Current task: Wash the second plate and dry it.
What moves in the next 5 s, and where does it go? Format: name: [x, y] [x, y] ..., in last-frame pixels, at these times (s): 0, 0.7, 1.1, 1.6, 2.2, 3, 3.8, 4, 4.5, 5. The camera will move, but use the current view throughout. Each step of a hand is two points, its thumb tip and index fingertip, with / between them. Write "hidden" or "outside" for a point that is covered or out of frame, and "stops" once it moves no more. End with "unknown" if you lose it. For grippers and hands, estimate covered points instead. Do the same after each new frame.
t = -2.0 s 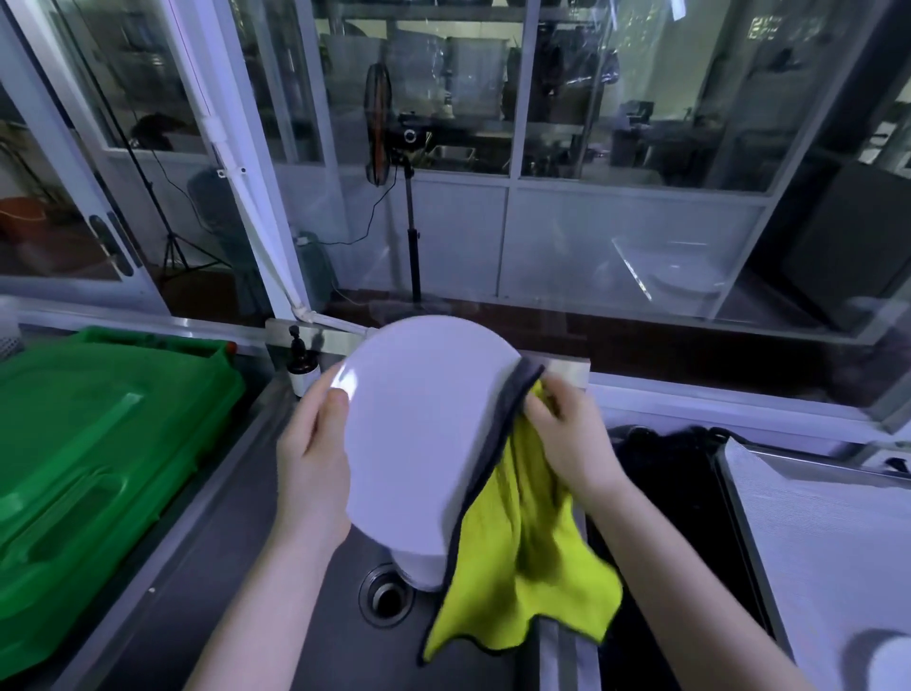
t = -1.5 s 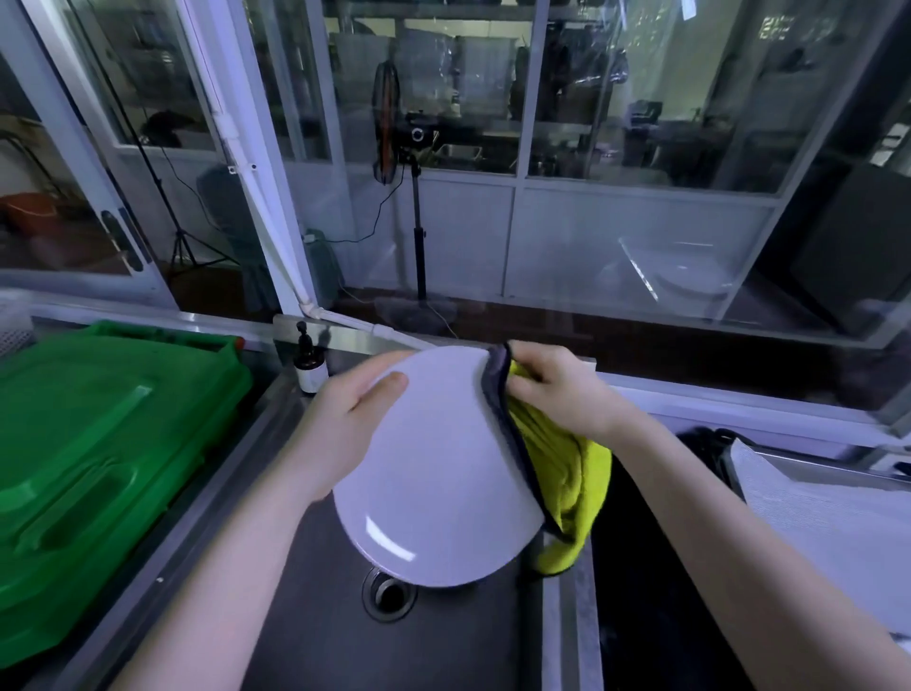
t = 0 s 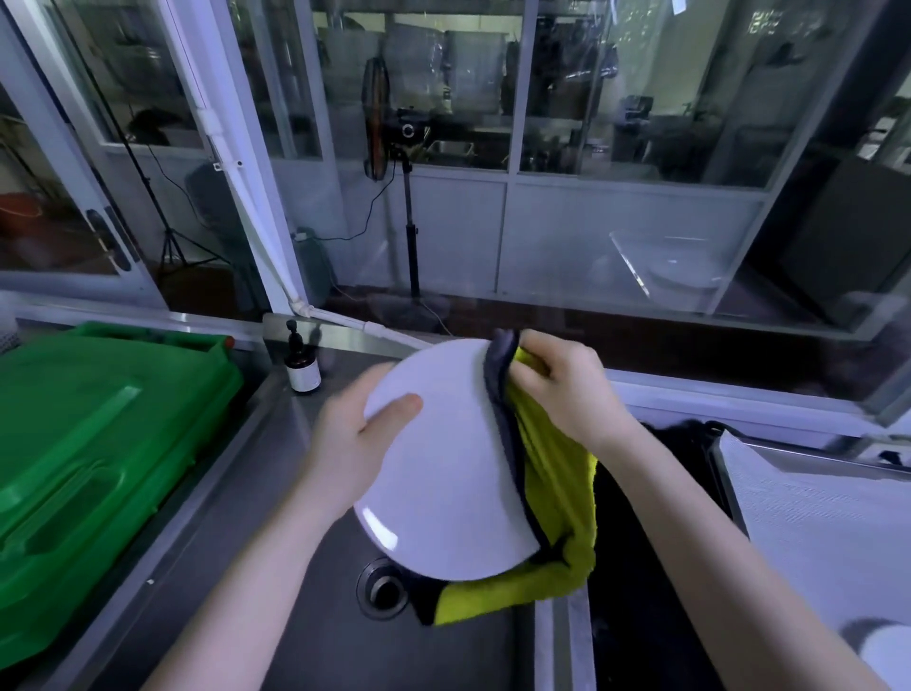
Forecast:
white round plate: [455, 460] [451, 477] [459, 391] [436, 395] [437, 412] [447, 446] [441, 426] [437, 465] [449, 436] [444, 451]
yellow and grey cloth: [552, 499] [554, 483] [493, 534] [555, 503] [528, 516] [547, 504] [529, 528] [533, 494] [509, 554] [535, 433]
left hand: [417, 394]/[421, 366] [440, 391]/[440, 364] [384, 372]/[374, 339] [366, 362]/[357, 331] [368, 378]/[368, 346] [395, 430]/[368, 393] [383, 403]/[370, 363] [404, 398]/[404, 350] [376, 435]/[362, 408] [393, 387]/[402, 349]
right hand: [512, 361]/[531, 370] [508, 369]/[524, 384] [559, 390]/[546, 402] [541, 385]/[530, 390] [542, 419]/[532, 422] [554, 391]/[552, 362] [536, 392]/[526, 380] [499, 362]/[490, 354] [550, 416]/[539, 434] [487, 348]/[482, 348]

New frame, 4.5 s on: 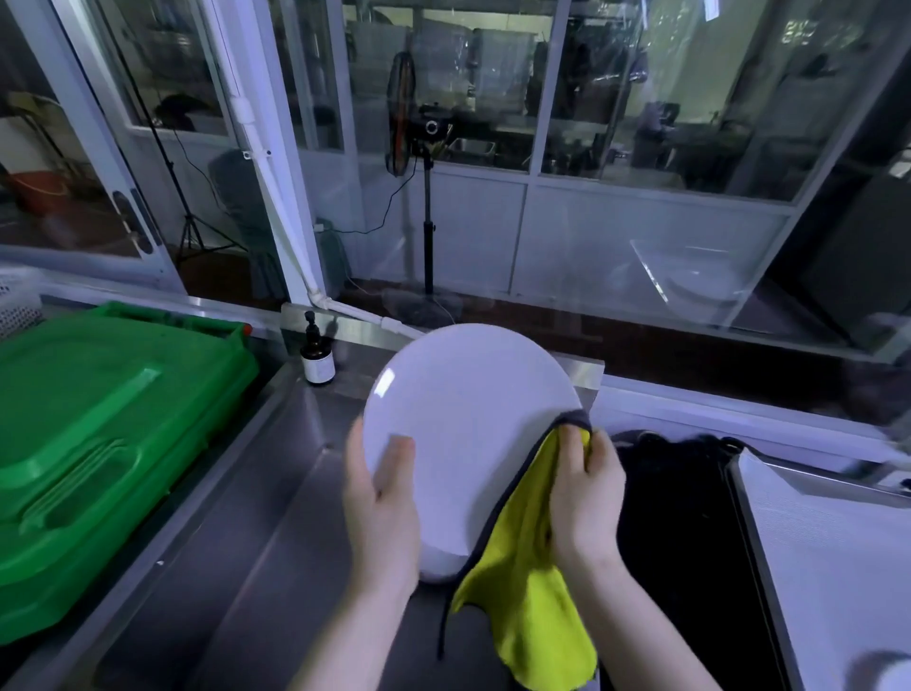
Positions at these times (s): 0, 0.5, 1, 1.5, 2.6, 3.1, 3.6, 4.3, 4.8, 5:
white round plate: [471, 439] [466, 454] [456, 422] [464, 428] [472, 414] [446, 433] [441, 426] [429, 424] [432, 412] [452, 424]
yellow and grey cloth: [527, 563] [560, 442] [502, 573] [517, 486] [514, 507] [482, 539] [475, 509] [479, 473] [497, 499] [487, 470]
left hand: [399, 434]/[384, 406] [418, 386]/[429, 348] [377, 396]/[375, 371] [368, 400]/[378, 373] [397, 395]/[366, 359] [438, 421]/[400, 389] [419, 418]/[373, 349] [388, 398]/[354, 348] [390, 381]/[355, 332] [409, 393]/[387, 348]
right hand: [574, 424]/[562, 442] [515, 352]/[510, 352] [559, 453]/[549, 399] [464, 382]/[488, 328] [543, 404]/[546, 429] [453, 485]/[445, 438] [524, 411]/[513, 400] [461, 428]/[456, 372] [470, 418]/[474, 356] [432, 480]/[424, 415]

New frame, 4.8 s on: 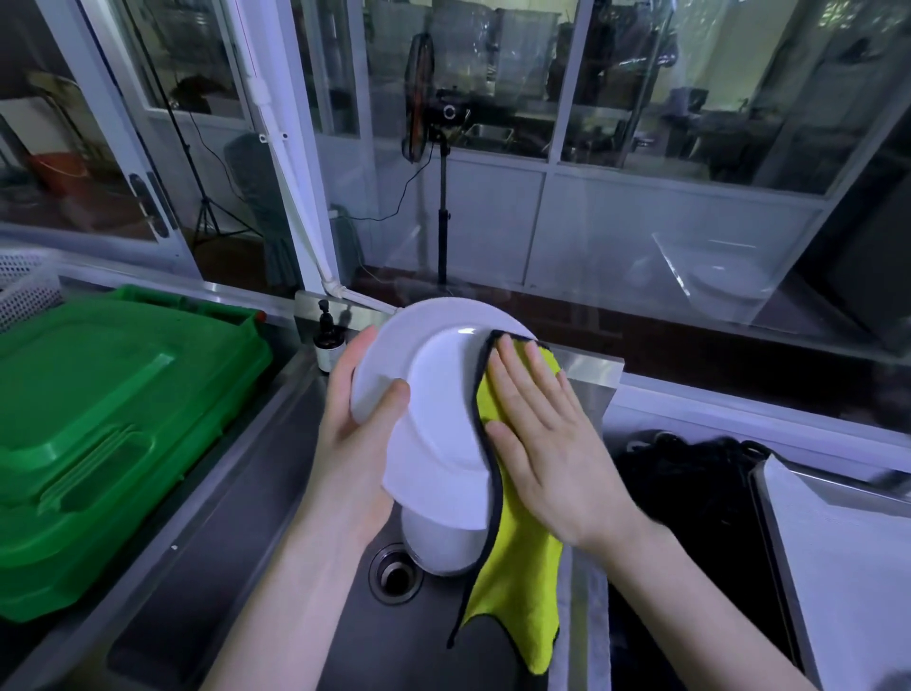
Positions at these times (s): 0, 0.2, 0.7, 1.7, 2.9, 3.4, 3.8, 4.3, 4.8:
white round plate: [453, 413] [473, 426] [458, 426] [459, 440] [448, 372] [462, 376] [488, 404] [461, 415] [500, 387]
yellow and grey cloth: [518, 506] [509, 475] [509, 498] [534, 446] [508, 472] [494, 501] [508, 460] [493, 501] [540, 542]
left hand: [410, 379]/[375, 327] [429, 392]/[407, 345] [410, 391]/[372, 341] [431, 434]/[401, 349] [390, 354]/[352, 313] [384, 350]/[361, 311] [412, 366]/[411, 333] [398, 383]/[390, 344] [426, 365]/[408, 326]
right hand: [491, 420]/[497, 355] [451, 485]/[444, 416] [488, 470]/[482, 404] [480, 375]/[469, 328] [452, 500]/[463, 416] [461, 503]/[462, 422] [433, 400]/[415, 346] [494, 356]/[511, 321] [570, 508]/[561, 454]

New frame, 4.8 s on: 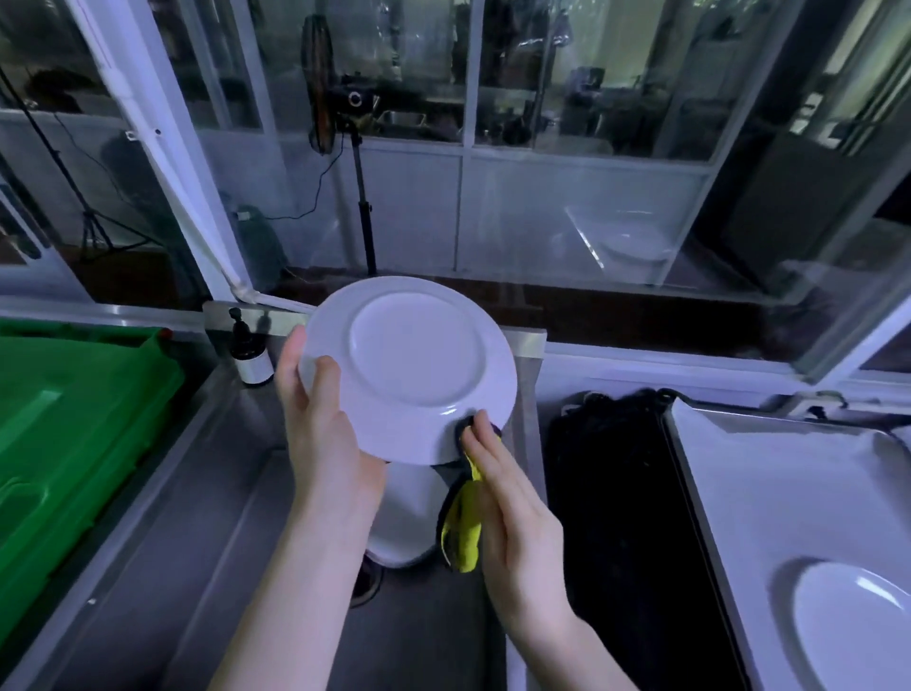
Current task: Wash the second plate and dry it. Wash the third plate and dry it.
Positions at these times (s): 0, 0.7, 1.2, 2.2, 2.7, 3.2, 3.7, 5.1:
white round plate: [408, 370] [658, 438] outside [908, 672] [890, 674] [844, 629] stops
yellow and grey cloth: [463, 513] outside outside outside outside outside [683, 644] [529, 570]
left hand: [331, 360]/[306, 322] [590, 379]/[562, 353] [893, 517]/[881, 533] [807, 617]/[820, 607] [788, 613]/[810, 600] [768, 586]/[779, 567] [442, 509]/[458, 496] [354, 513]/[356, 481]
right hand: [488, 476]/[474, 426] [783, 526]/[782, 485] outside outside outside outside [542, 504]/[543, 491] [434, 509]/[450, 498]

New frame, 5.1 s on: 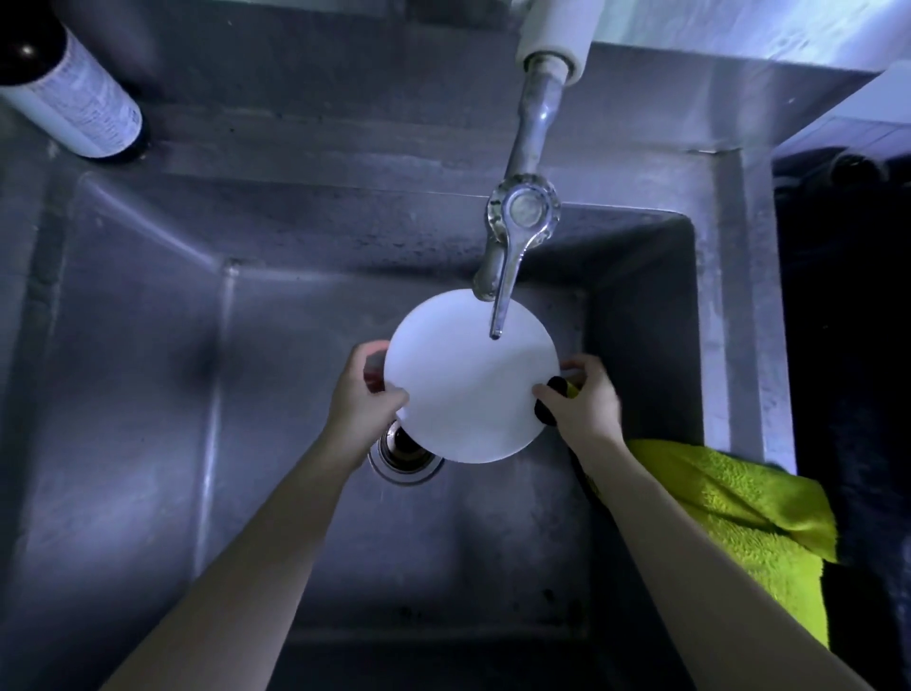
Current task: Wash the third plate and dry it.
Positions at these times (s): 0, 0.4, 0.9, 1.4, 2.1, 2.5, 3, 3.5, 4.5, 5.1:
yellow and grey cloth: [733, 520] [757, 577] hidden hidden hidden hidden hidden hidden hidden hidden
white round plate: [471, 376] [454, 435] [669, 686] outside hidden hidden hidden hidden hidden hidden
left hand: [405, 397]/[398, 346] [358, 425]/[353, 395] outside/[486, 633] unknown
right hand: [535, 383]/[560, 364] [577, 431]/[591, 432] unknown

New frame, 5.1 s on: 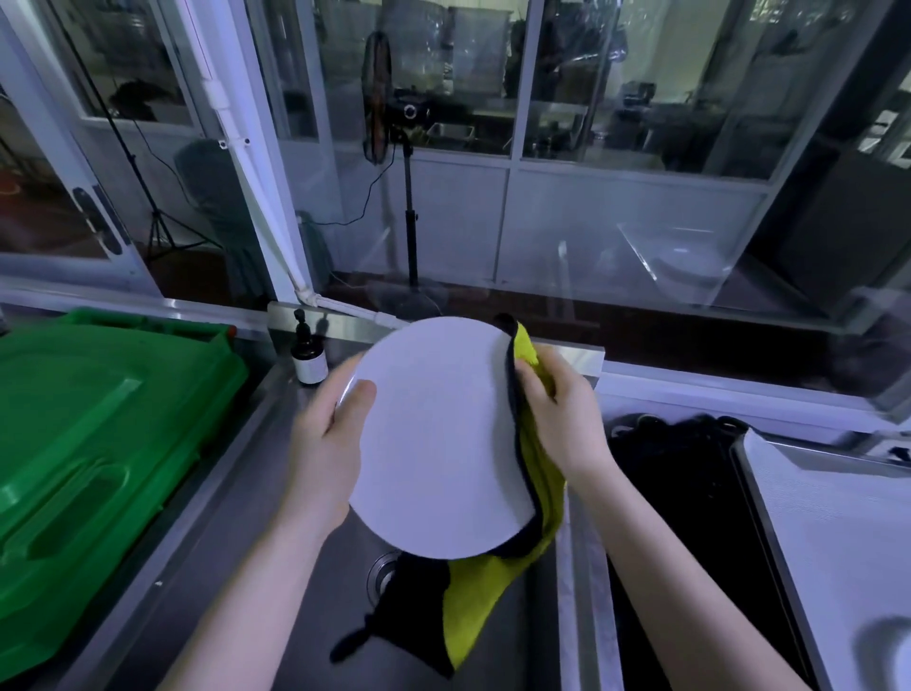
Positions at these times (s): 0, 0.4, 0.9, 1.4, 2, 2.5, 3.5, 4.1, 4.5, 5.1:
yellow and grey cloth: [505, 527] [513, 515] [529, 476] [545, 453] [502, 485] [555, 437] [538, 494] [553, 465] [510, 514] [524, 513]
white round plate: [444, 437] [437, 404] [459, 387] [446, 388] [445, 379] [467, 381] [445, 420] [442, 462] [465, 392] [461, 402]
left hand: [361, 382]/[373, 348] [351, 358]/[366, 321] [386, 384]/[373, 359] [372, 346]/[373, 315] [366, 343]/[363, 313] [379, 357]/[360, 323] [394, 353]/[396, 298] [429, 373]/[443, 296] [400, 382]/[370, 332] [386, 374]/[371, 325]
right hand: [519, 361]/[512, 352] [527, 385]/[525, 396] [548, 384]/[538, 397] [533, 364]/[530, 363] [522, 405]/[523, 400] [559, 349]/[551, 360] [517, 347]/[516, 343] [497, 368]/[502, 373] [548, 392]/[543, 403] [546, 390]/[545, 386]

